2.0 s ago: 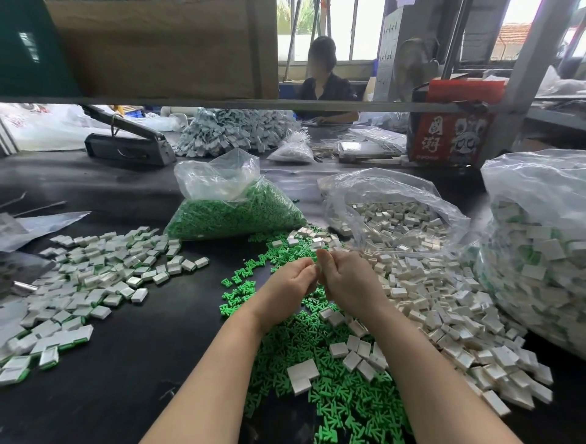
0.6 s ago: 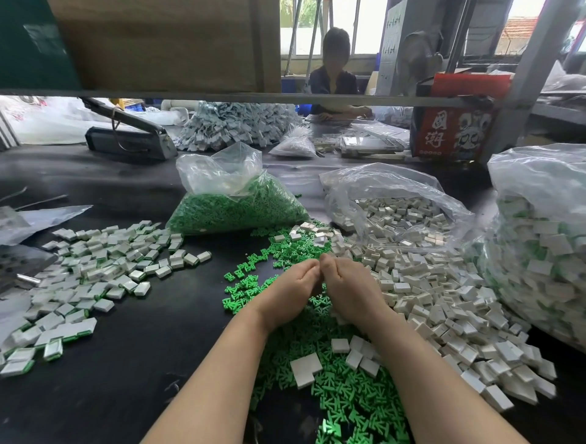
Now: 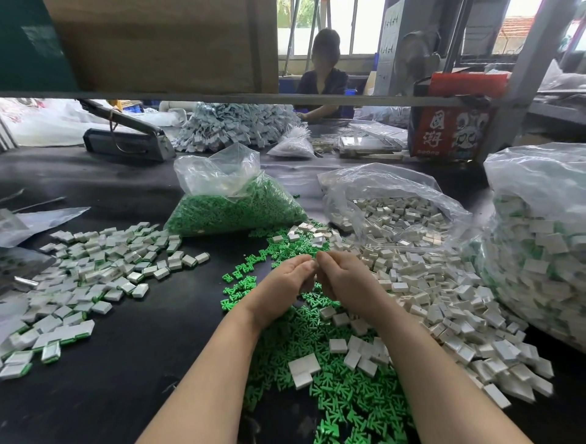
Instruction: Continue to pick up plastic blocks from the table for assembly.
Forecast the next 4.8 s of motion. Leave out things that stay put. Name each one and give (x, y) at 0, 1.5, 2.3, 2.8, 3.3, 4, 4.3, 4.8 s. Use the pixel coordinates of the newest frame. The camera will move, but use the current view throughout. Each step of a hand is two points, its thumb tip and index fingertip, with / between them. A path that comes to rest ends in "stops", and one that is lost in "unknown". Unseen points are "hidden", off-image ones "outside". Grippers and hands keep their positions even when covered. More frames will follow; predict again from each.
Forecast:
white block with green insert: hidden (318, 259) (322, 245) hidden hidden hidden (324, 247) (225, 247)
left hand: (318, 260)/(331, 273) (318, 251)/(325, 265) (317, 246)/(325, 245) (315, 247)/(324, 254) (320, 246)/(336, 251) (317, 250)/(334, 251) (321, 247)/(332, 249) (232, 247)/(228, 243)
right hand: (316, 255)/(314, 279) (336, 234)/(325, 271) (326, 232)/(311, 269) (315, 238)/(307, 270) (319, 240)/(312, 275) (318, 242)/(310, 275) (334, 229)/(315, 268) (340, 235)/(334, 261)

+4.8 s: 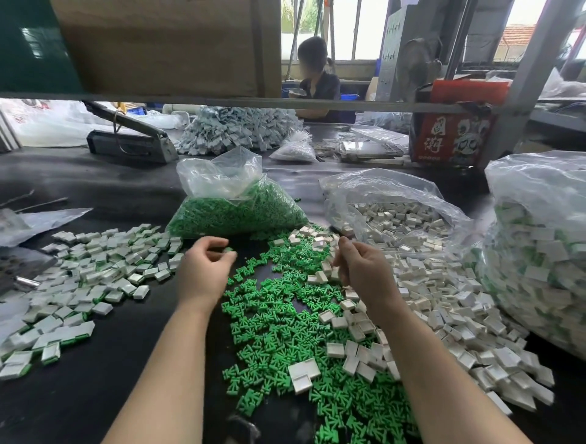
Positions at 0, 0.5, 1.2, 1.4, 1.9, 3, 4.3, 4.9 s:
white block with green insert: (226, 250) (206, 260) (176, 275) stops
small white plastic shell: hidden hidden hidden hidden (298, 239) (305, 240) (311, 243) (313, 246)
left hand: (233, 250)/(229, 246) (188, 264)/(183, 249) (311, 256)/(311, 257) (299, 252)/(299, 249) (297, 244)/(303, 242) (305, 243)/(311, 237) (315, 247)/(311, 242) (324, 253)/(329, 264)
right hand: (342, 240)/(335, 266) (324, 267)/(330, 272) (308, 262)/(314, 252) (294, 289)/(296, 272) (304, 277)/(302, 277) (327, 245)/(320, 231) (321, 242)/(324, 236) (325, 240)/(314, 251)

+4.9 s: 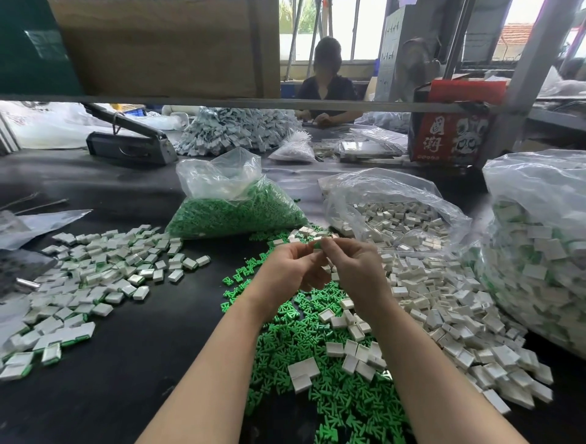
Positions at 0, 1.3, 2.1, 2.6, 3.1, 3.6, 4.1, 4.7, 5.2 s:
left hand: (323, 253)/(328, 263) (325, 251)/(331, 268) (319, 256)/(321, 273) (316, 259)/(323, 270) (314, 260)/(321, 269) (316, 266)/(323, 264) (315, 270)/(323, 264) (318, 269)/(320, 283) (316, 271)/(329, 278)
right hand: (324, 239)/(313, 251) (327, 246)/(325, 264) (321, 246)/(315, 279) (320, 252)/(316, 282) (317, 254)/(313, 279) (310, 257)/(312, 292) (311, 259)/(316, 294) (317, 262)/(325, 287) (316, 263)/(320, 292)

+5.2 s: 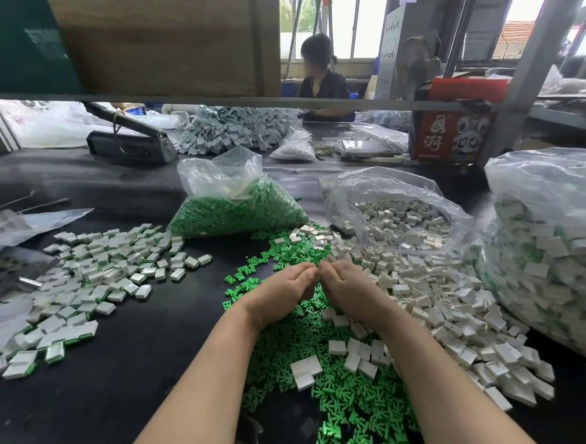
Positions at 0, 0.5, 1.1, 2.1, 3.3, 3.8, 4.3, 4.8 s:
left hand: (318, 269)/(331, 276) (321, 265)/(323, 278) (328, 251)/(334, 252) (326, 254)/(336, 254) (315, 254)/(316, 267) (319, 253)/(321, 266) (320, 249)/(315, 271) (314, 254)/(316, 268)
right hand: (318, 262)/(322, 290) (324, 254)/(334, 279) (332, 237)/(311, 268) (329, 240)/(310, 257) (322, 236)/(327, 263) stops

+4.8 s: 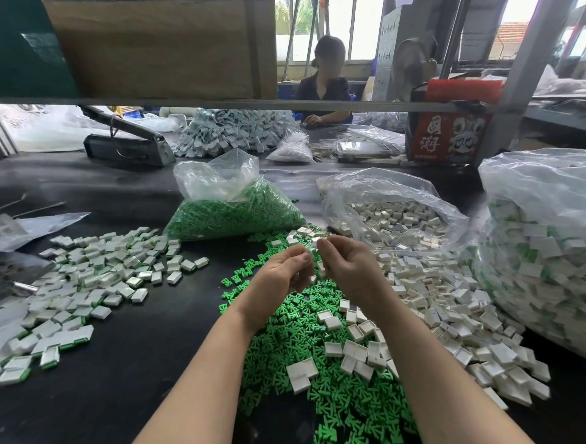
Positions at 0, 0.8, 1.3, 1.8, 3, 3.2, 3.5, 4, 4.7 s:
left hand: (309, 256)/(311, 270) (315, 258)/(320, 273) (315, 255)/(316, 271) (315, 265)/(313, 280) (315, 269)/(322, 269) (316, 268)/(324, 269) (322, 269)/(328, 268) (319, 259)/(324, 260) (323, 260)/(332, 258)
right hand: (318, 242)/(322, 264) (317, 245)/(316, 272) (318, 242)/(319, 265) (316, 253)/(321, 282) (315, 259)/(320, 291) (316, 257)/(319, 289) (317, 257)/(320, 289) (321, 248)/(324, 277) (324, 241)/(303, 260)

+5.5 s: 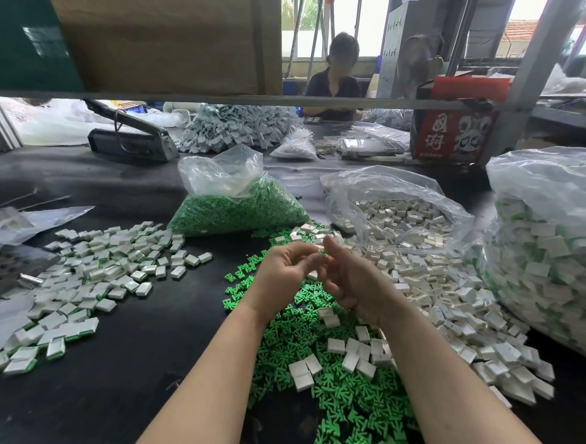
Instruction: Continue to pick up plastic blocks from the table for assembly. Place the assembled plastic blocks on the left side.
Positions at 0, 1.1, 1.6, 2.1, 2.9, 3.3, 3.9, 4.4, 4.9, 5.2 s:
small white plastic shell: (320, 253) hidden hidden hidden hidden hidden hidden hidden (306, 240) (306, 241)
green plastic insert: (324, 251) hidden hidden (293, 416) stops
left hand: (322, 254)/(330, 262) (301, 238)/(303, 259) (291, 240)/(293, 263) (293, 243)/(296, 265) (307, 268)/(307, 269) (301, 273)/(307, 262) (304, 258)/(294, 262) (319, 264)/(311, 253) (308, 253)/(309, 239) (311, 247)/(307, 241)
right hand: (324, 239)/(319, 274) (304, 306)/(302, 309) (277, 398)/(275, 396) (313, 292)/(305, 290) (339, 285)/(336, 281) (311, 279)/(306, 266) (308, 297)/(312, 285) (320, 273)/(320, 272) (323, 248)/(319, 235) (322, 246)/(320, 239)

